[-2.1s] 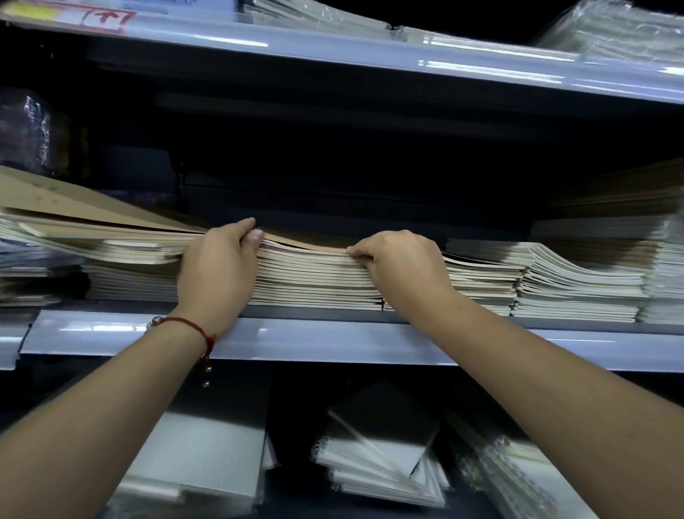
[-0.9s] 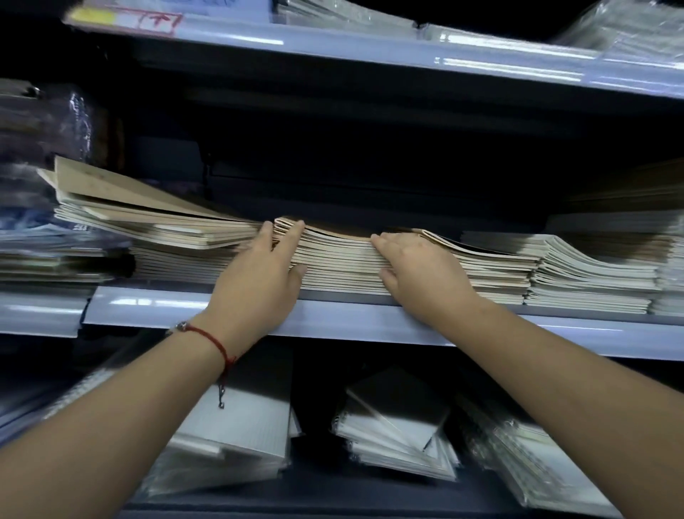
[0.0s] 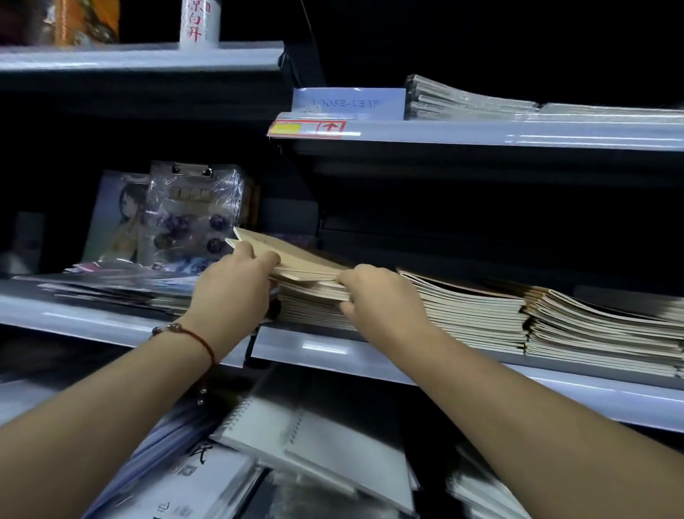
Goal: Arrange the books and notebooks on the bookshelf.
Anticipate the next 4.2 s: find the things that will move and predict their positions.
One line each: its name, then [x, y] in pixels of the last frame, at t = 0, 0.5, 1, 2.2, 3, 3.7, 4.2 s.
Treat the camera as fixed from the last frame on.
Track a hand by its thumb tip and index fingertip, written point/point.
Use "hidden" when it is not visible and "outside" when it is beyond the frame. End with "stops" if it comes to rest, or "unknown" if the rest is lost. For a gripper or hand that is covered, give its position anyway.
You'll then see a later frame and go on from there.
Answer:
stack of thin kraft-cover notebooks: [301, 276] [323, 280] [333, 287] [334, 288] [330, 296] stops
left hand: [265, 276]/[272, 259] [326, 279]/[346, 263] [311, 253]/[275, 220] [305, 279]/[306, 256] [314, 272]/[305, 258] [308, 509]/[307, 420] [309, 470]/[303, 415]
right hand: [345, 297]/[343, 291] [362, 296]/[369, 282] [372, 305]/[375, 269] [373, 291]/[378, 281] [386, 297]/[347, 275] outside/[383, 441] [376, 517]/[373, 450]

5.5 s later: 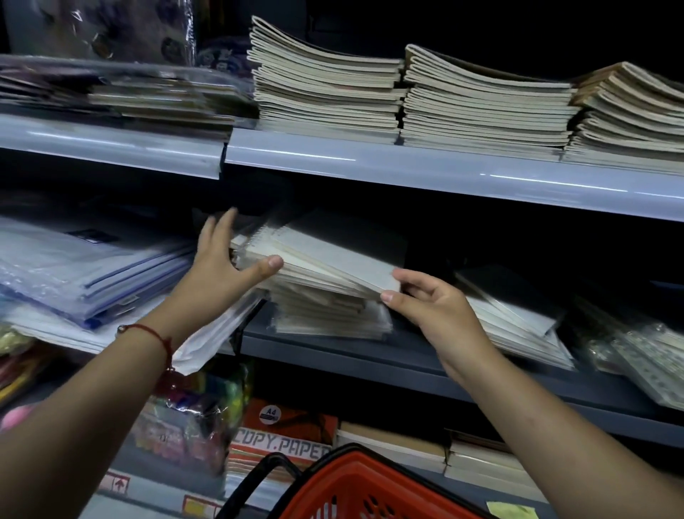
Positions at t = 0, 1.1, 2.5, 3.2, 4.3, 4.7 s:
stack of large wrapped white spiral notebooks: [326, 276] [329, 278] [329, 273] [343, 268] [333, 267] [336, 277]
left hand: [284, 258]/[240, 209] [280, 262]/[245, 243] [291, 287]/[244, 244] [326, 331]/[269, 271] [282, 282]/[251, 252] [289, 278]/[236, 246]
right hand: [382, 295]/[388, 275] [369, 275]/[381, 275] [391, 267]/[386, 274] [405, 260]/[403, 271] [346, 303]/[371, 278] [358, 297]/[374, 290]

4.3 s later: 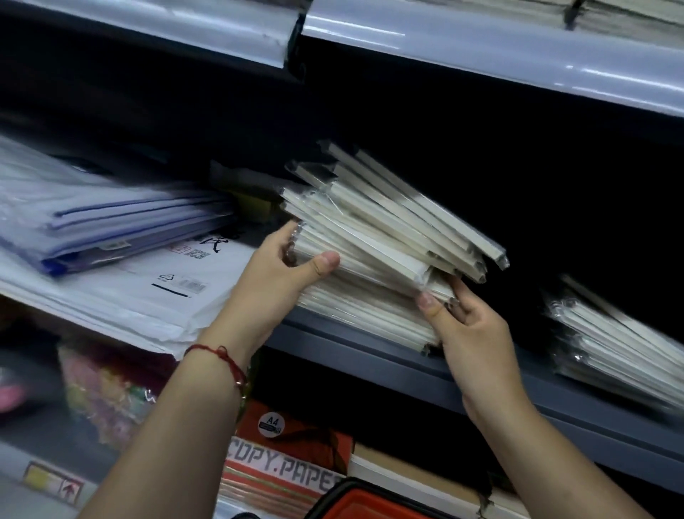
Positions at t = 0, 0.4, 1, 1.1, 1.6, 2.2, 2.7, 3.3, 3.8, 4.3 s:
stack of large wrapped white spiral notebooks: [379, 251] [391, 258] [392, 254] [391, 252] [392, 245] [384, 246] [385, 245] [384, 253] [395, 255] [393, 247]
left hand: [336, 251]/[289, 209] [348, 246]/[273, 198] [404, 238]/[298, 173] [393, 222]/[291, 166] [362, 201]/[277, 155] [385, 236]/[305, 161] [383, 206]/[295, 158] [358, 200]/[310, 167] [403, 208]/[320, 141] [369, 201]/[329, 157]
right hand: [421, 293]/[446, 266] [480, 278]/[464, 279] [476, 228]/[474, 242] [472, 226]/[475, 241] [509, 213]/[498, 246] [480, 233]/[450, 235] [461, 228]/[454, 223] [474, 248]/[462, 248] [493, 228]/[473, 232] [476, 233]/[468, 267]

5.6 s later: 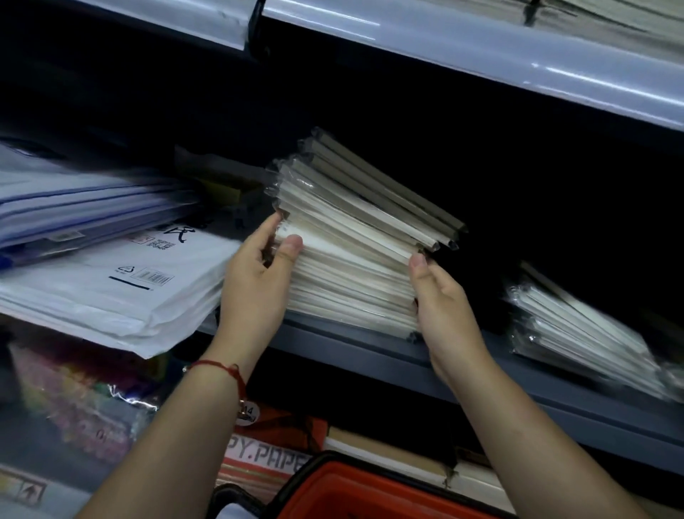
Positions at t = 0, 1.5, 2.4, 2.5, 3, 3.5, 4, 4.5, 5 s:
stack of large wrapped white spiral notebooks: [358, 241] [350, 229] [323, 239] stops
stack of small wrapped white notebooks: [582, 334] [582, 334] [582, 334] [588, 323] [595, 331] [591, 327] [578, 325] [584, 323] [570, 322]
left hand: [295, 235]/[278, 208] [304, 245]/[282, 221] [593, 358]/[570, 274] [589, 345]/[543, 280] [600, 369]/[554, 292] [600, 358]/[558, 304] [569, 348]/[530, 291] [637, 327]/[545, 283] [570, 301]/[538, 321]
right hand: [415, 252]/[392, 267] [394, 259]/[408, 273] [627, 372]/[644, 310] [625, 368]/[637, 312] [629, 359]/[633, 324] [671, 337]/[641, 320] [660, 339]/[645, 342] [658, 344]/[628, 348] [637, 329]/[611, 325]

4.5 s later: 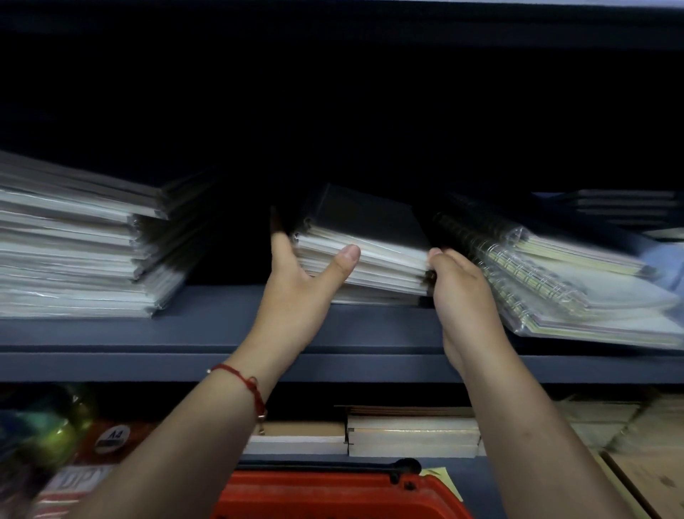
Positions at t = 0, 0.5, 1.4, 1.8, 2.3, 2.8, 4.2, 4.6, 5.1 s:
stack of small wrapped white notebooks: [363, 251] [361, 253] [360, 252] [354, 254] [353, 251] [342, 252] stops
stack of wrapped cream spiral notebooks: [561, 276] [561, 276] [561, 276] [561, 276] [561, 276] [561, 276] [525, 267] [509, 256] [498, 256]
left hand: [359, 244]/[308, 222] [325, 234]/[318, 263] [341, 282]/[317, 257] [339, 273]/[313, 255] [334, 297]/[295, 263] [585, 364]/[545, 218] [571, 301]/[544, 227] [521, 274]/[495, 239] [498, 267]/[485, 268]
right hand: [434, 252]/[420, 264] [409, 243]/[404, 245] [390, 280]/[390, 261] [386, 269]/[394, 254] [399, 294]/[427, 241] [605, 347]/[603, 249] [616, 310]/[618, 281] [569, 275]/[608, 248] [568, 262]/[592, 243]

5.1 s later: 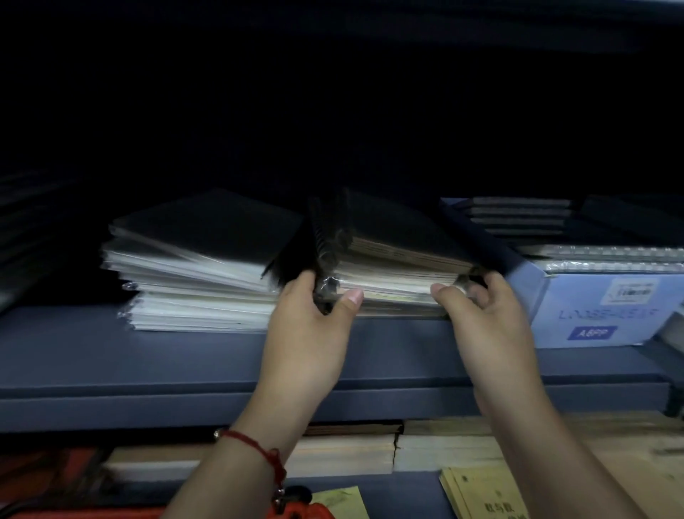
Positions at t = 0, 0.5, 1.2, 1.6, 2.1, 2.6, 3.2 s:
left hand: [359, 286]/[349, 286] [370, 284]/[346, 261] [348, 265]/[342, 257] [344, 259]/[351, 263] [360, 287]/[320, 262] [360, 270]/[319, 260] [352, 246]/[340, 272]
right hand: [436, 280]/[473, 257] [451, 270]/[455, 270] [468, 263]/[470, 268] [460, 267]/[461, 262] [428, 302]/[442, 287] [431, 288]/[444, 292] [463, 262]/[453, 287]

